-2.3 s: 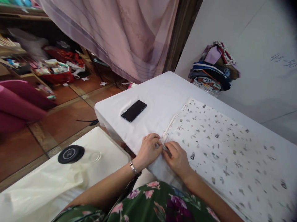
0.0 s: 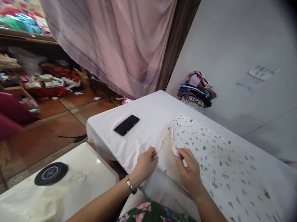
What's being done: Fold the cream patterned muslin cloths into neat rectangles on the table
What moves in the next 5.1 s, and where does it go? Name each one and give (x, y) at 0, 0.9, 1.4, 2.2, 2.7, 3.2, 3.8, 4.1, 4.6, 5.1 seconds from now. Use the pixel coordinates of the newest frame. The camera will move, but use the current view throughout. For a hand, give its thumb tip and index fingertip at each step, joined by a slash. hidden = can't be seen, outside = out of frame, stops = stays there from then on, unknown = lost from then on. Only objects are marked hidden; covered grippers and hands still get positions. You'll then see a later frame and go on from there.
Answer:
cream patterned muslin cloth: (215, 160) (211, 158) (198, 156) (196, 155) (196, 155) (195, 154) (197, 153) (196, 155) (196, 156) (193, 157)
left hand: (155, 158)/(156, 157) (154, 158)/(156, 149) (153, 159)/(155, 150) (153, 160)/(156, 152) (153, 160)/(157, 153) (153, 160)/(157, 153) (153, 160)/(157, 153) (153, 160)/(157, 153) (153, 160)/(157, 153) (148, 157)/(152, 150)
right hand: (178, 159)/(174, 152) (173, 138)/(169, 137) (173, 129)/(171, 130) (171, 129)/(169, 129) (172, 128)/(171, 129) (172, 128)/(166, 128) (176, 128)/(174, 130) (174, 129)/(171, 131) (171, 129)/(169, 129) (169, 126)/(166, 127)

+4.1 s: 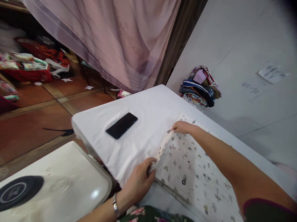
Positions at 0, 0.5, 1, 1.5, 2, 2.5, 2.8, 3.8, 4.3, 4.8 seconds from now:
cream patterned muslin cloth: (202, 166) (202, 167) (198, 168) (191, 164) (192, 160) (191, 151) (191, 149) (193, 148) (187, 148) (188, 151)
left hand: (153, 171)/(157, 162) (153, 171)/(157, 162) (147, 167)/(152, 157) (149, 163)/(148, 163) (171, 148)/(167, 135) stops
right hand: (176, 131)/(173, 133) (173, 131)/(170, 131) (170, 127)/(168, 128) (169, 128)/(166, 128) (170, 125)/(169, 121) (182, 114)/(180, 112) (180, 114)/(179, 113) (180, 114)/(179, 113) (177, 111)/(177, 109) (175, 115)/(175, 112)

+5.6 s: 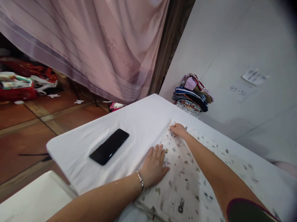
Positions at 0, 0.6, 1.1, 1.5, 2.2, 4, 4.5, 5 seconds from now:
cream patterned muslin cloth: (191, 173) (190, 175) (189, 175) (189, 173) (198, 177) (215, 182) stops
left hand: (170, 168)/(165, 151) (170, 168)/(165, 151) (170, 168)/(165, 152) (170, 168)/(165, 152) (169, 168)/(165, 151) (162, 163)/(164, 157) (169, 165)/(169, 148) unknown
right hand: (171, 127)/(172, 131) (169, 132)/(170, 134) (167, 128)/(169, 130) (167, 127)/(168, 130) (168, 131)/(166, 128) (250, 191)/(252, 185) outside/(270, 216) outside

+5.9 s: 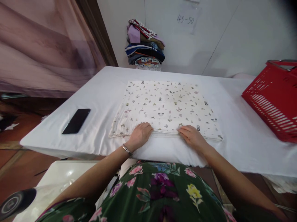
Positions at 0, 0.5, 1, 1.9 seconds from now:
left hand: (153, 131)/(153, 132) (153, 134)/(153, 134) (151, 138)/(152, 137) (128, 136)/(131, 134)
right hand: (181, 134)/(177, 132) (182, 134)/(178, 135) (180, 139)/(177, 138) (162, 137)/(157, 138)

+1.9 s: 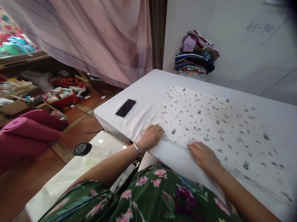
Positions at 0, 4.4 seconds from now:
left hand: (162, 134)/(164, 134) (155, 118)/(151, 120)
right hand: (195, 151)/(188, 149) (174, 135)/(168, 128)

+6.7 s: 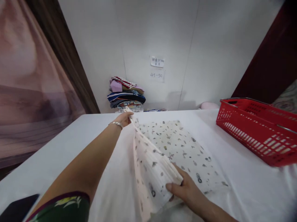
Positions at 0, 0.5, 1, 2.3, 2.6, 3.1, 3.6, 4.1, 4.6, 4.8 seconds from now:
cream patterned muslin cloth: (160, 157) (182, 159) (182, 154) (180, 151) (180, 152) (181, 152) (169, 159) (142, 170) stops
left hand: (135, 115)/(135, 113) (180, 113)/(179, 114) unknown
right hand: (168, 186)/(164, 162) (217, 176)/(211, 174) (220, 171)/(214, 169) (219, 175)/(224, 185) (220, 179)/(224, 180) (219, 176)/(222, 178) (201, 201)/(193, 190) (183, 147)/(181, 145) (160, 131)/(161, 126) (160, 131)/(163, 127)

